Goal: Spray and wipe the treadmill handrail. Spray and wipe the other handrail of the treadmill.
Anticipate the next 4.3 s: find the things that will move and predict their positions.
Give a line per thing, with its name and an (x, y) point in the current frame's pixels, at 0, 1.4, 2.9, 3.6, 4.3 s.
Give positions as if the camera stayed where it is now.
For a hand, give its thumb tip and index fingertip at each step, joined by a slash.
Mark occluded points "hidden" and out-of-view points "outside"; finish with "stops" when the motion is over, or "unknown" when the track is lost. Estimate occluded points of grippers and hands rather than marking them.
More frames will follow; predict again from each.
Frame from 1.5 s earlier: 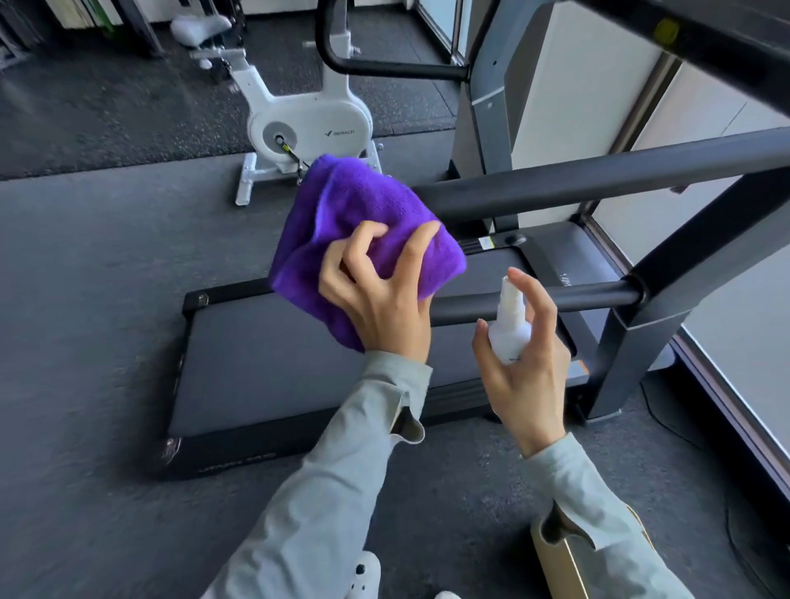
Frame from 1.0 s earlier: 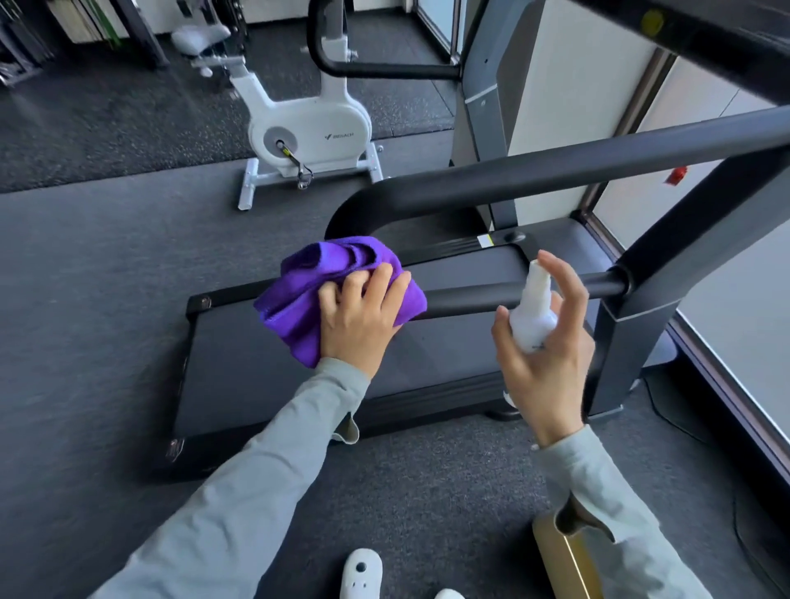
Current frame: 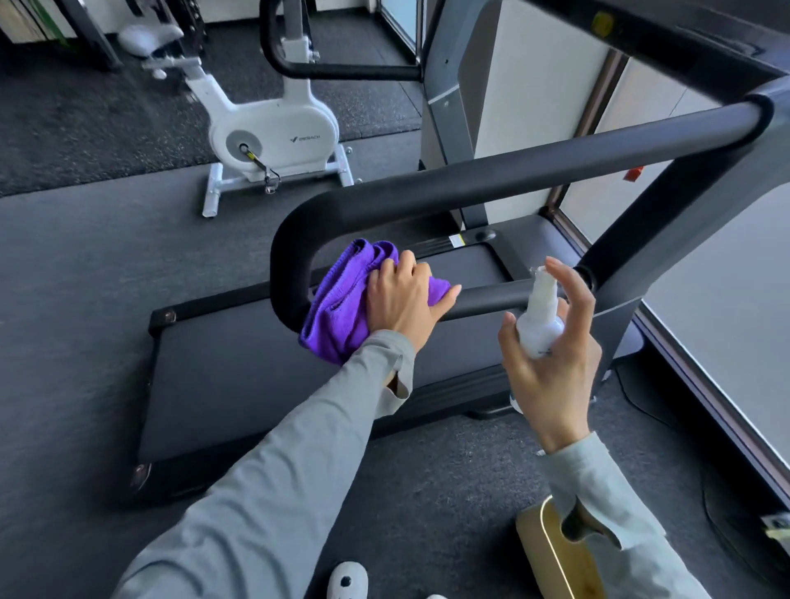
purple cleaning cloth: (358, 296) (475, 307) outside outside (51, 57)
small white spray bottle: (539, 331) (612, 303) outside outside (44, 62)
left hand: (455, 287)/(416, 294) (569, 281)/(524, 272) outside outside (64, 31)/(73, 38)
right hand: (507, 319)/(547, 269) (578, 288)/(627, 234) outside outside (59, 62)/(53, 29)

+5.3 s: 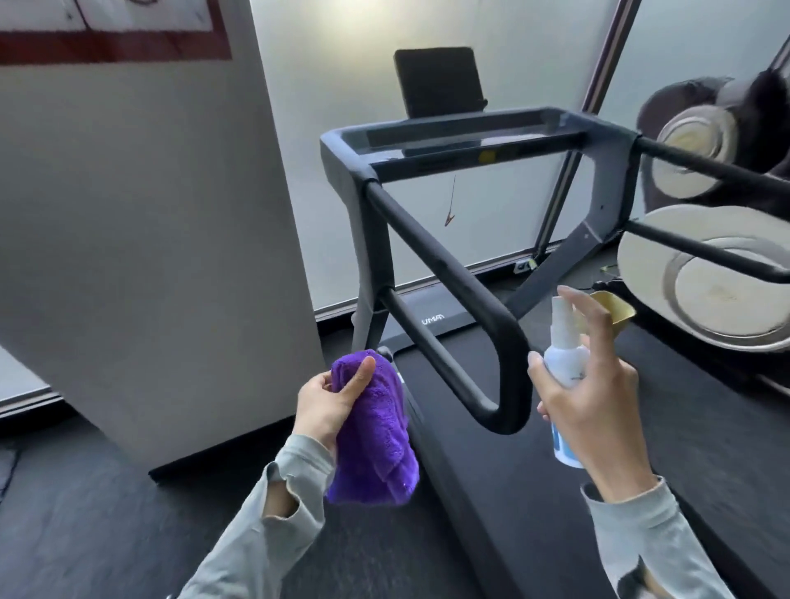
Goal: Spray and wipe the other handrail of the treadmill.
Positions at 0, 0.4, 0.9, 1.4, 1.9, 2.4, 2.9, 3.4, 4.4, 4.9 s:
purple cleaning cloth: (374, 430) (349, 333) (326, 281) (328, 245) (316, 214) (358, 184) (372, 190) (389, 210) (405, 226) (434, 258)
small white spray bottle: (567, 377) (480, 291) (436, 192) (423, 190) (429, 183) (436, 177) (440, 193) (489, 199) (577, 254) (616, 303)
left hand: (379, 359)/(368, 380) (362, 307)/(358, 303) (329, 243)/(323, 246) (333, 217)/(324, 217) (319, 190)/(307, 191) (405, 181)/(406, 195) (410, 179)/(398, 189) (426, 188)/(406, 206) (448, 203)/(426, 231) (495, 254)/(482, 262)
right hand: (533, 354)/(557, 293) (451, 280)/(470, 221) (416, 196)/(411, 147) (415, 188)/(402, 151) (422, 184)/(409, 143) (425, 175)/(419, 132) (429, 192)/(419, 150) (466, 195)/(457, 149) (545, 260)/(536, 203) (573, 305)/(572, 240)

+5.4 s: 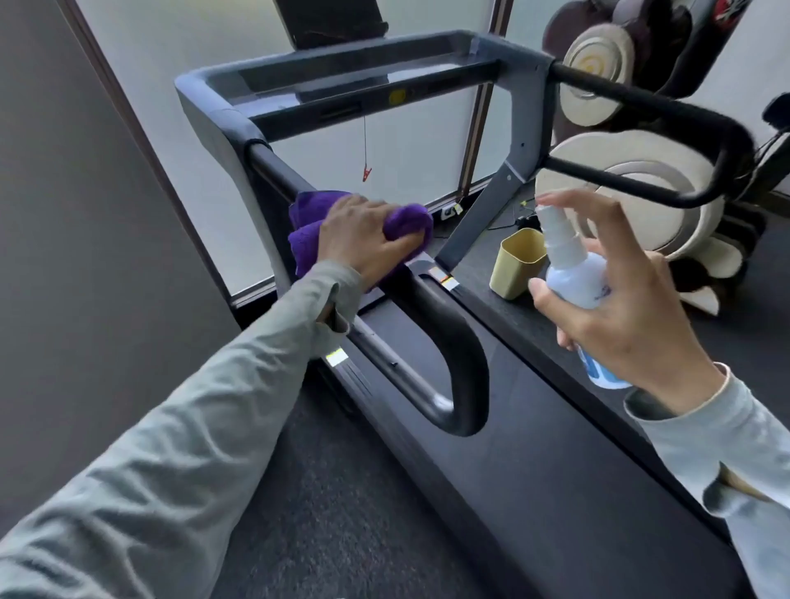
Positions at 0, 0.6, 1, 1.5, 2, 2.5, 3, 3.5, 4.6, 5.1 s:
purple cleaning cloth: (346, 231) (432, 306) (371, 261) (372, 260) (466, 360) (446, 317) (453, 326) (397, 285) (260, 283) (233, 258)
small white spray bottle: (581, 293) (590, 350) (599, 481) (564, 479) (616, 477) (595, 480) (607, 503) (558, 502) (335, 360) (307, 313)
left hand: (428, 225)/(402, 227) (525, 366)/(494, 332) (452, 262)/(418, 245) (453, 261)/(419, 240) (509, 422)/(510, 409) (492, 386)/(497, 361) (514, 402)/(495, 371) (468, 277)/(424, 261) (249, 244)/(251, 256) (220, 229)/(223, 252)
right hand: (527, 283)/(540, 202) (547, 329)/(563, 263) (553, 446)/(587, 399) (532, 447)/(561, 409) (582, 442)/(629, 403) (562, 445)/(602, 406) (574, 463)/(614, 424) (520, 472)/(551, 429) (330, 348)/(342, 302) (308, 301)/(316, 265)

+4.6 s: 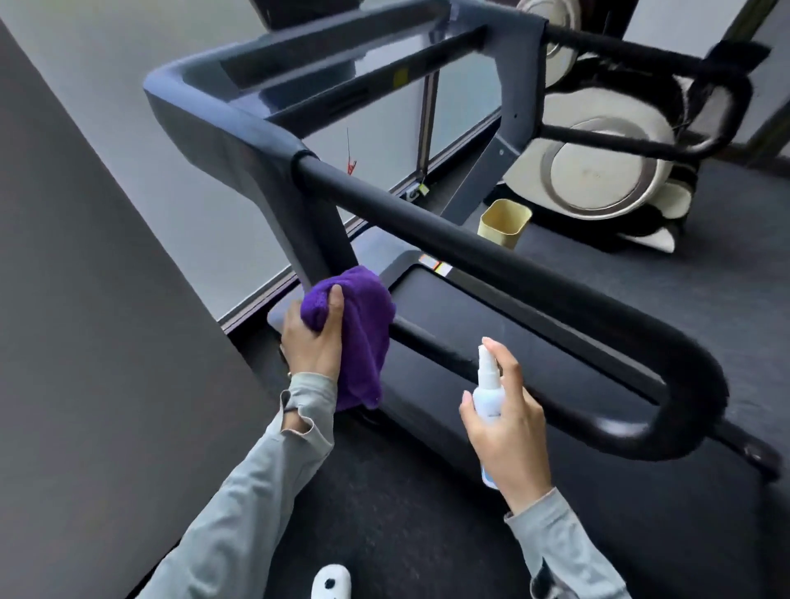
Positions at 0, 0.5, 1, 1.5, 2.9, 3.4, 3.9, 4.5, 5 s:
purple cleaning cloth: (355, 333) (306, 309) (330, 318) (368, 334) (397, 330) (492, 368) (465, 358) (609, 430) (582, 404)
small white spray bottle: (490, 410) (420, 357) (482, 404) (574, 482) (570, 490) (617, 514) (714, 560) outside (784, 525)
left hand: (337, 289)/(330, 301) (289, 277)/(281, 302) (323, 286)/(315, 308) (374, 298)/(356, 312) (433, 324)/(414, 319) (546, 399)/(531, 375) (528, 353)/(495, 345) (631, 384)/(614, 396) (575, 389)/(547, 378)
right hand: (466, 394)/(483, 340) (408, 340)/(417, 297) (470, 385)/(489, 341) (555, 449)/(589, 407) (538, 462)/(566, 412) (583, 481)/(618, 434) (671, 513)/(732, 474) (737, 512)/(784, 459) (725, 492)/(769, 438)

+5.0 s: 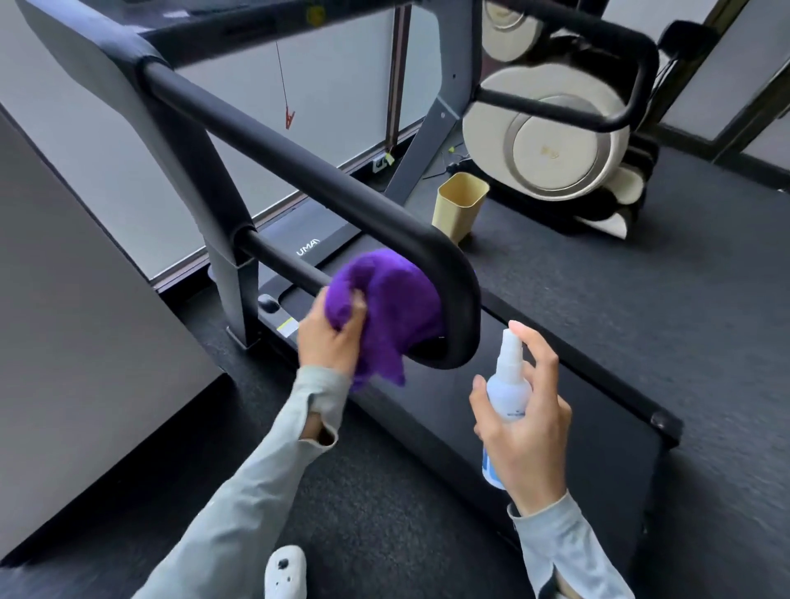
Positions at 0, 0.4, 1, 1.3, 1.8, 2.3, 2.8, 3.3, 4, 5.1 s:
purple cleaning cloth: (383, 309) (417, 248) (441, 288) (343, 338) (286, 305) (310, 307) (363, 329) (406, 370) (459, 394) (449, 234)
small white spray bottle: (507, 403) (511, 400) (545, 417) (485, 416) (291, 311) (289, 294) (365, 349) (522, 421) (560, 434) (618, 453)
left hand: (366, 289)/(362, 288) (481, 254)/(434, 248) (505, 282)/(460, 280) (296, 297)/(298, 302) (242, 245)/(266, 278) (278, 251)/(305, 283) (342, 290)/(369, 320) (375, 323)/(391, 338) (388, 352)/(421, 358) (495, 305)/(502, 280)
right hand: (476, 380)/(506, 329) (482, 372)/(516, 324) (512, 387)/(549, 339) (452, 391)/(482, 339) (281, 302)/(287, 241) (281, 288)/(287, 233) (351, 339)/(360, 280) (499, 395)/(526, 347) (527, 407)/(558, 357) (579, 421)/(625, 370)

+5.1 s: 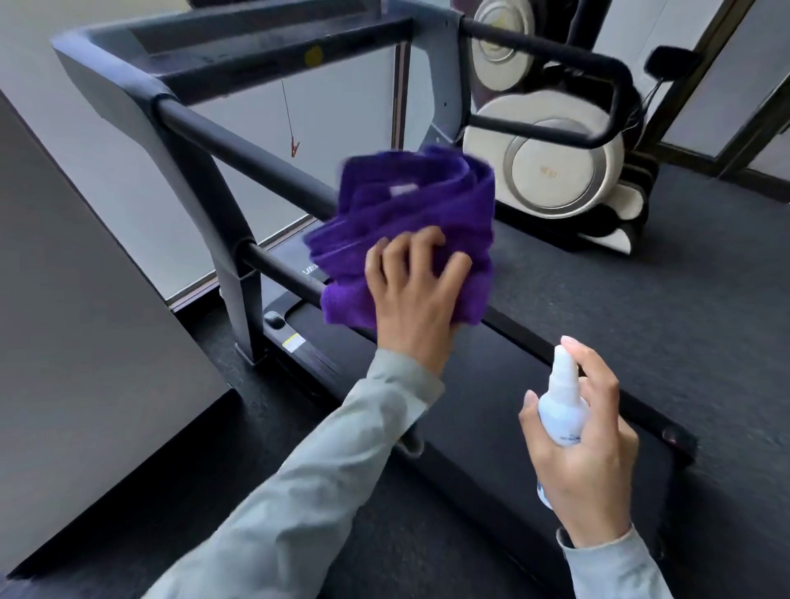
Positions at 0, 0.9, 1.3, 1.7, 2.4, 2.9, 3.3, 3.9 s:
purple cleaning cloth: (407, 228) (274, 181) (216, 147) (214, 139) (162, 117) (348, 230) (367, 266) (320, 292)
small white spray bottle: (562, 420) (468, 340) (376, 212) (300, 153) (325, 135) (516, 199) (567, 264) (527, 248)
left hand: (451, 291)/(456, 268) (325, 194)/(307, 174) (277, 149)/(262, 142) (267, 145)/(258, 142) (239, 111)/(233, 123) (457, 242)/(440, 243) (412, 312)/(391, 308) (348, 276)/(330, 272)
right hand: (529, 394)/(564, 343) (444, 323)/(466, 265) (360, 207)/(357, 132) (286, 146)/(281, 64) (304, 121)/(303, 40) (483, 174)/(509, 92) (528, 237)/(555, 163) (493, 229)/(511, 166)

